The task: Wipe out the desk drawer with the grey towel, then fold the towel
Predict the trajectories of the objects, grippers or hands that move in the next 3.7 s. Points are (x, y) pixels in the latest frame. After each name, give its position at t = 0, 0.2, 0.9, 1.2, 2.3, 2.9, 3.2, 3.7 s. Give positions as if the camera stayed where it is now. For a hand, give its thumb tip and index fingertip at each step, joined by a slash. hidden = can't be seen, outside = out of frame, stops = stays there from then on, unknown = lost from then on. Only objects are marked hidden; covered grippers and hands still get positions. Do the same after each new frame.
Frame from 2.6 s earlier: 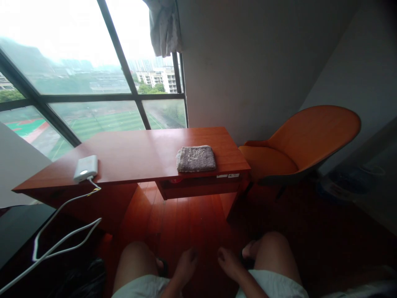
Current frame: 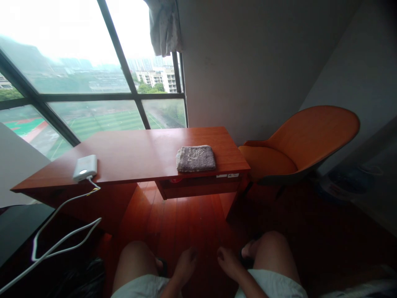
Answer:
left hand: (194, 258)/(198, 259) (194, 257)/(198, 259) (194, 259)/(198, 259) (194, 258)/(198, 259) (195, 258)/(199, 260) (202, 169)/(204, 161) (206, 167)/(205, 155) (207, 173)/(204, 156)
right hand: (222, 259)/(217, 257) (221, 259)/(217, 257) (221, 259)/(217, 257) (221, 259)/(217, 258) (222, 259)/(217, 257) (222, 258)/(217, 256) (221, 250)/(217, 248) unknown

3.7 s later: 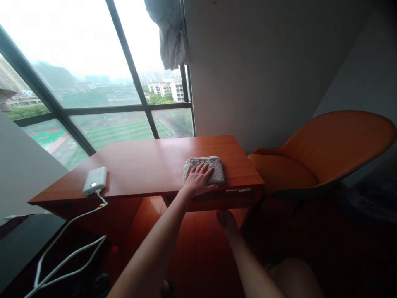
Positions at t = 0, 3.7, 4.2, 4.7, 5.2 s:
grey towel: (204, 171) (214, 212) (191, 214) (193, 216) (193, 218)
left hand: (217, 187)/(214, 168) (224, 218)/(226, 201) (197, 218)/(200, 203) (202, 226)/(202, 208) (204, 229)/(203, 210)

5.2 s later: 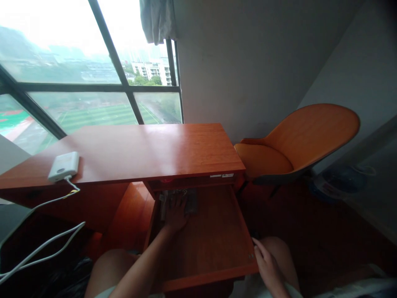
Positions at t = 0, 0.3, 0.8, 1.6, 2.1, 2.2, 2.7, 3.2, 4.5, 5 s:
grey towel: (178, 204) (185, 198) (214, 196) (203, 208) (202, 201) (203, 196) (220, 199) (223, 202) (181, 199) (215, 208)
left hand: (187, 213)/(187, 196) (195, 203)/(192, 189) (223, 206)/(222, 191) (206, 230)/(215, 210) (210, 212)/(211, 195) (213, 204)/(211, 189) (231, 208)/(229, 192) (235, 217)/(230, 195) (192, 205)/(190, 190) (225, 232)/(228, 210)
right hand: (256, 247)/(251, 240) (252, 243)/(248, 234) (251, 241)/(247, 233) (253, 239)/(248, 230) (246, 217)/(240, 213) stops

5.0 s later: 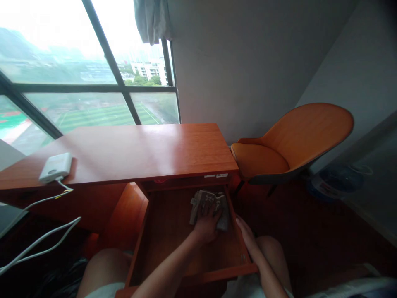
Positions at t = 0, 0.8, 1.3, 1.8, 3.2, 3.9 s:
grey towel: (210, 209) (209, 231) (202, 242) (154, 245) (205, 194) (219, 205)
left hand: (219, 233)/(222, 210) (209, 259)/(222, 235) (191, 271)/(212, 265) (145, 271)/(148, 268) (220, 185)/(215, 182) (233, 221)/(231, 198)

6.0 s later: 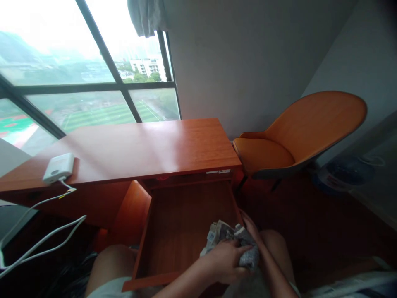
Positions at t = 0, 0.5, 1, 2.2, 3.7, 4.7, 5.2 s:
grey towel: (231, 243) (231, 242) (232, 243) (201, 261) (143, 224) (142, 217) (138, 232)
left hand: (254, 278)/(254, 247) (257, 264)/(250, 234) (248, 263)/(253, 244) outside/(224, 260) (128, 221)/(132, 212) (143, 221)/(145, 218) (144, 230)/(147, 226)

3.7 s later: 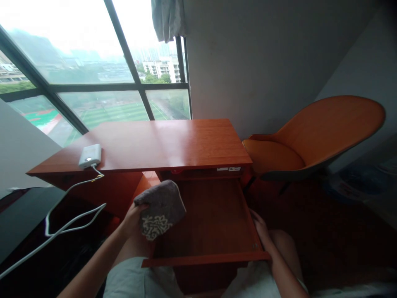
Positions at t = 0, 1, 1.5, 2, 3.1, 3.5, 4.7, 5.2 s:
grey towel: (161, 209) (158, 204) (154, 217) (158, 202) (185, 216) (218, 218) (174, 207) (174, 201)
left hand: (149, 204)/(151, 198) (159, 207)/(160, 205) (159, 215)/(161, 213) (163, 198)/(163, 198) (185, 212)/(185, 203) (215, 221)/(221, 213) (158, 252)/(150, 247) (156, 254)/(152, 247)
right hand: (250, 216)/(247, 210) (250, 217)/(248, 210) (249, 216)/(247, 210) (249, 215)/(247, 209) (212, 218)/(213, 202) (227, 209)/(219, 208) (162, 200)/(161, 197) (160, 197)/(164, 185)

